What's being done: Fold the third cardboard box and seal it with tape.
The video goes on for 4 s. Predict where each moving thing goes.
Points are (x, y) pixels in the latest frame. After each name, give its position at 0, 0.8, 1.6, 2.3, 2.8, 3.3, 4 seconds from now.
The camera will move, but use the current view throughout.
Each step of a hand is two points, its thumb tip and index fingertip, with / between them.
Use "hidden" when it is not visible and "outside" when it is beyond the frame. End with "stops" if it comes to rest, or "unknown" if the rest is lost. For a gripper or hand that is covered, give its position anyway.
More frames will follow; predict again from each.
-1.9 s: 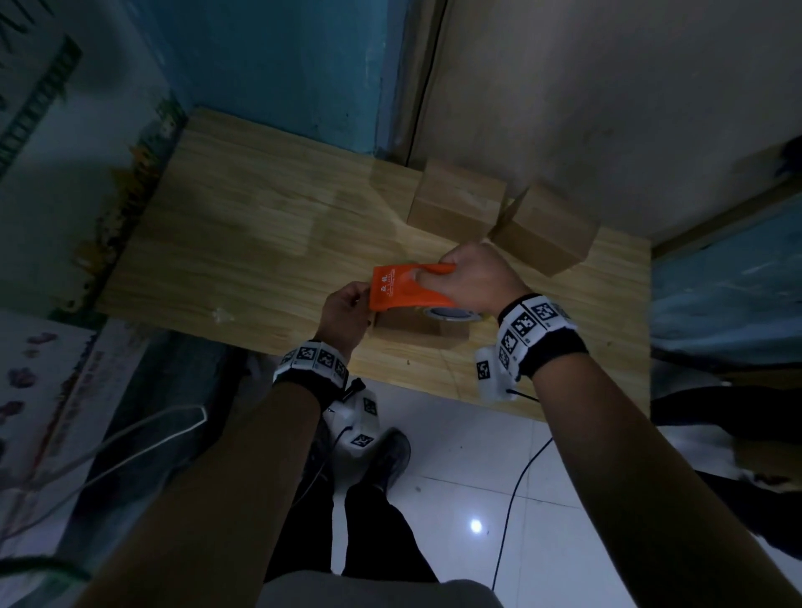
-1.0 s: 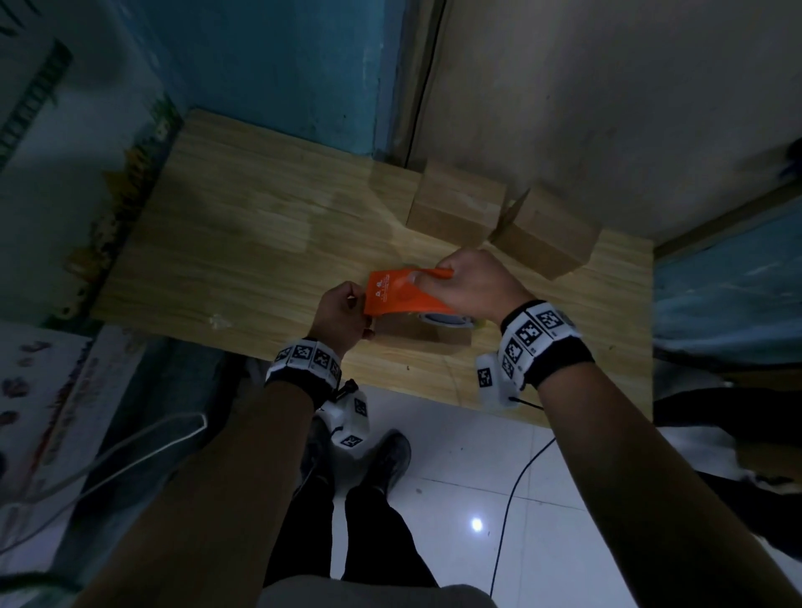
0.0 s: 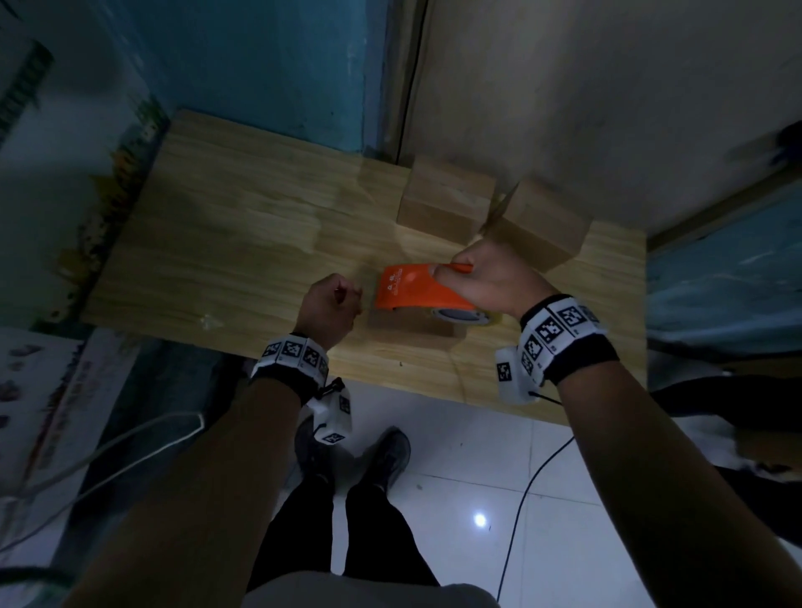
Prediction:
left hand: (355, 288)/(359, 299) (354, 293)/(360, 301) (348, 294)/(356, 303) (359, 303)/(364, 313) (343, 281)/(346, 290) (347, 289)/(352, 303) (363, 305)/(369, 298)

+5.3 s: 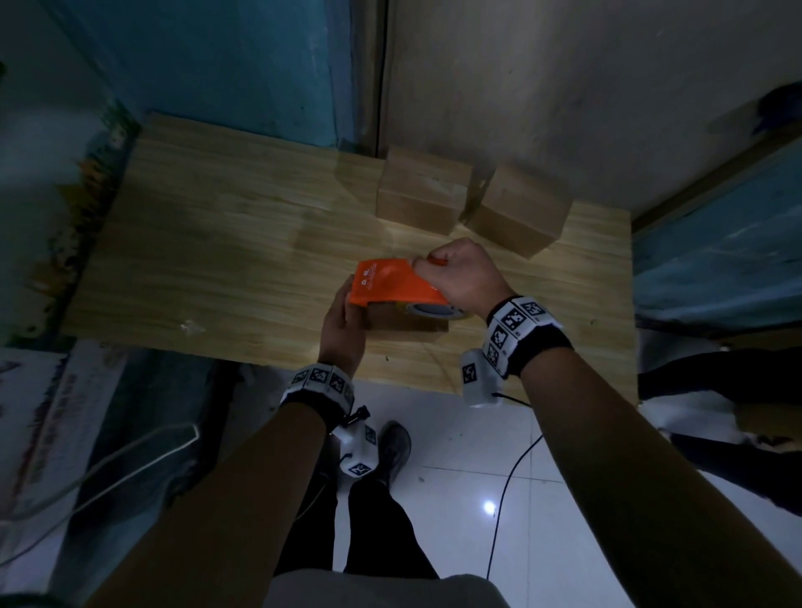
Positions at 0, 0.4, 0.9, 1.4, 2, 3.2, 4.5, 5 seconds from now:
orange tape dispenser: (403, 286) (402, 285) (401, 283) (395, 285) (405, 287) (454, 298) (518, 321) (526, 323)
left hand: (353, 288)/(360, 274) (357, 287)/(360, 267) (358, 285)/(368, 269) (357, 302)/(372, 305) (373, 293)/(370, 272) (370, 276)/(375, 280) stops
right hand: (408, 256)/(439, 284) (403, 256)/(434, 283) (401, 255)/(434, 283) (391, 258)/(428, 287) (377, 273)/(427, 275) (441, 293)/(478, 305) (511, 318)/(541, 338) (519, 322)/(546, 341)

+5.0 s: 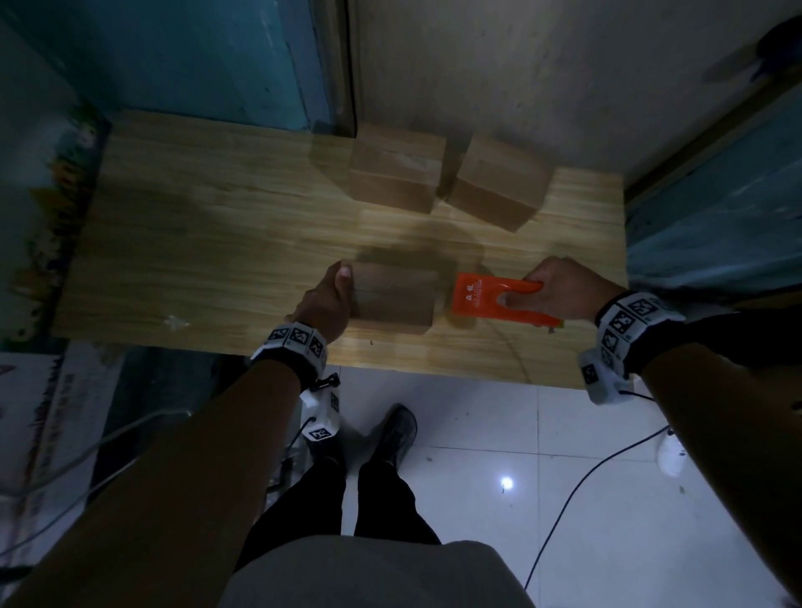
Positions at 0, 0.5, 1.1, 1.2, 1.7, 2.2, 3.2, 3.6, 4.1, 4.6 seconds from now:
orange tape dispenser: (504, 300) (501, 297) (497, 319) (493, 305) (475, 290) (482, 299) stops
small brown cardboard box: (392, 297) (393, 297) (390, 295) (394, 295) (392, 292) (387, 291) (385, 292) (383, 293) (355, 293) (345, 282)
left hand: (346, 264)/(349, 262) (346, 265)/(350, 263) (344, 260)/(350, 262) (347, 260)/(353, 265) (345, 261)/(352, 262) (347, 261)/(356, 267) (341, 267)/(346, 261) (334, 262)/(342, 280) (299, 245)/(329, 258) (291, 264)/(299, 239)
right hand: (495, 299)/(526, 316) (485, 294)/(521, 312) (477, 312)/(512, 301) (476, 303)/(518, 299) (465, 306)/(482, 284) (428, 289)/(429, 249) (420, 278)/(447, 254) (418, 284)/(442, 255) (411, 268)/(403, 250) (380, 282)/(398, 250)

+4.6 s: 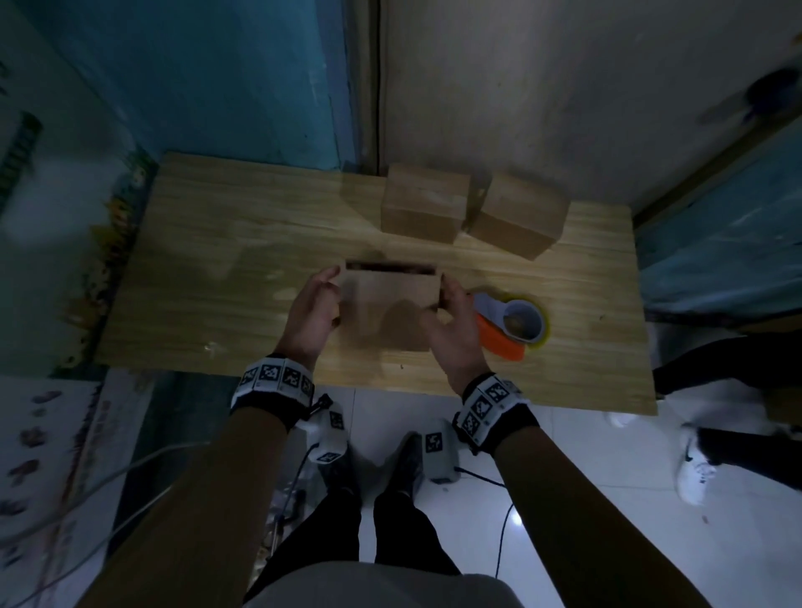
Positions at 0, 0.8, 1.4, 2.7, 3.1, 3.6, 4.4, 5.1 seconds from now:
orange tape dispenser: (508, 323) (492, 317) (482, 262) (386, 273) (394, 268) (402, 278) (388, 276) (389, 280)
left hand: (336, 291)/(343, 267) (372, 310)/(367, 284) (376, 308)/(371, 282) (333, 271)/(351, 275) (345, 280)/(356, 282) (350, 285)/(360, 293) (321, 284)/(329, 302) (351, 305)/(355, 318)
right hand: (419, 307)/(433, 277) (487, 331)/(510, 318) (483, 284)/(499, 286) (377, 256)/(409, 277) (388, 252)/(408, 274) (390, 261)/(431, 279) (377, 262)/(416, 278) (373, 262)/(420, 270)

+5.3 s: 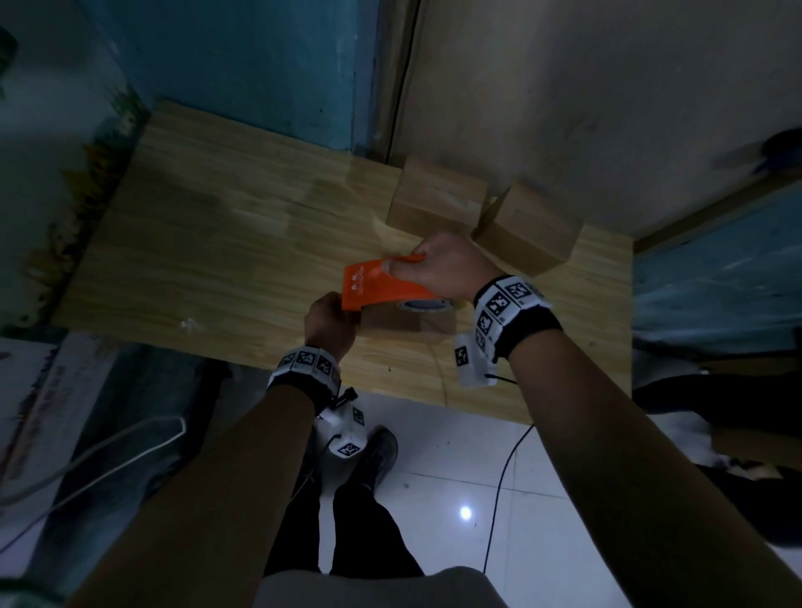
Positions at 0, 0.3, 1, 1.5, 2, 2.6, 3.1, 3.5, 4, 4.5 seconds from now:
orange tape dispenser: (395, 283) (393, 285) (395, 287) (397, 289) (405, 290) (443, 296) (457, 301) (462, 303) (468, 306) (502, 322)
small brown cardboard box: (407, 317) (407, 317) (407, 317) (417, 327) (424, 325) (436, 327) (446, 330) (452, 327) (458, 331) (463, 323)
left hand: (352, 302)/(356, 314) (353, 309)/(357, 313) (353, 307)/(365, 308) (376, 314)/(382, 298) (395, 317)/(375, 304) (398, 312)/(378, 279) (385, 300)/(389, 290) (400, 273)/(401, 277) (405, 273)/(401, 280) (412, 273)/(402, 280)
right hand: (382, 263)/(424, 279) (381, 262)/(421, 280) (382, 264)/(422, 284) (384, 264)/(428, 284) (387, 270)/(436, 286) (432, 278)/(472, 299) (446, 282)/(490, 300) (448, 282)/(487, 306) (453, 287)/(490, 313) (496, 309)/(522, 335)

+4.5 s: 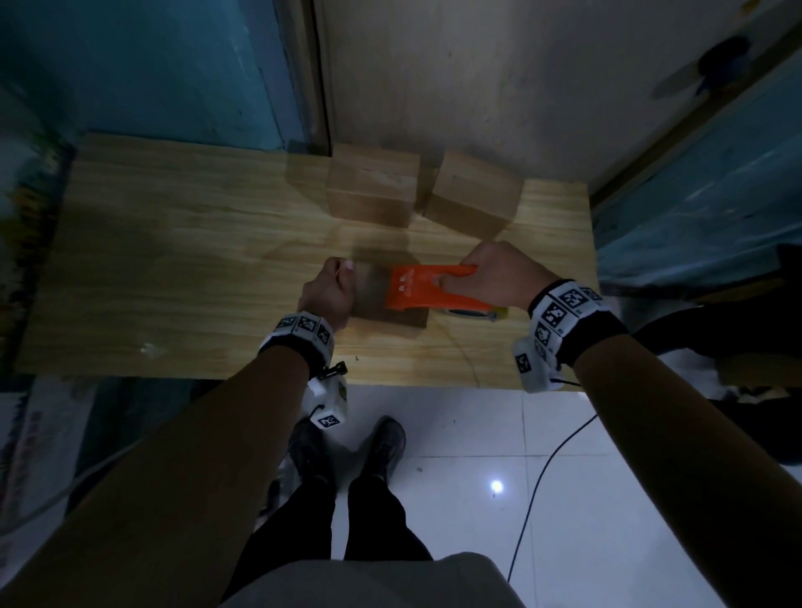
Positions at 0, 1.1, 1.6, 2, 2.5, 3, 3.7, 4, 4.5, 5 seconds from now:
orange tape dispenser: (440, 290) (497, 310) (501, 308) (499, 307) (486, 306) (491, 305) (471, 297) (479, 303) stops
right hand: (434, 278)/(468, 299) (496, 301)/(515, 320) (495, 301)/(523, 318) (482, 297)/(522, 316) (468, 298)/(507, 295) (478, 298)/(514, 299) (474, 300)/(483, 296) (420, 282)/(429, 251) (423, 281)/(443, 259) (366, 306)/(369, 268)

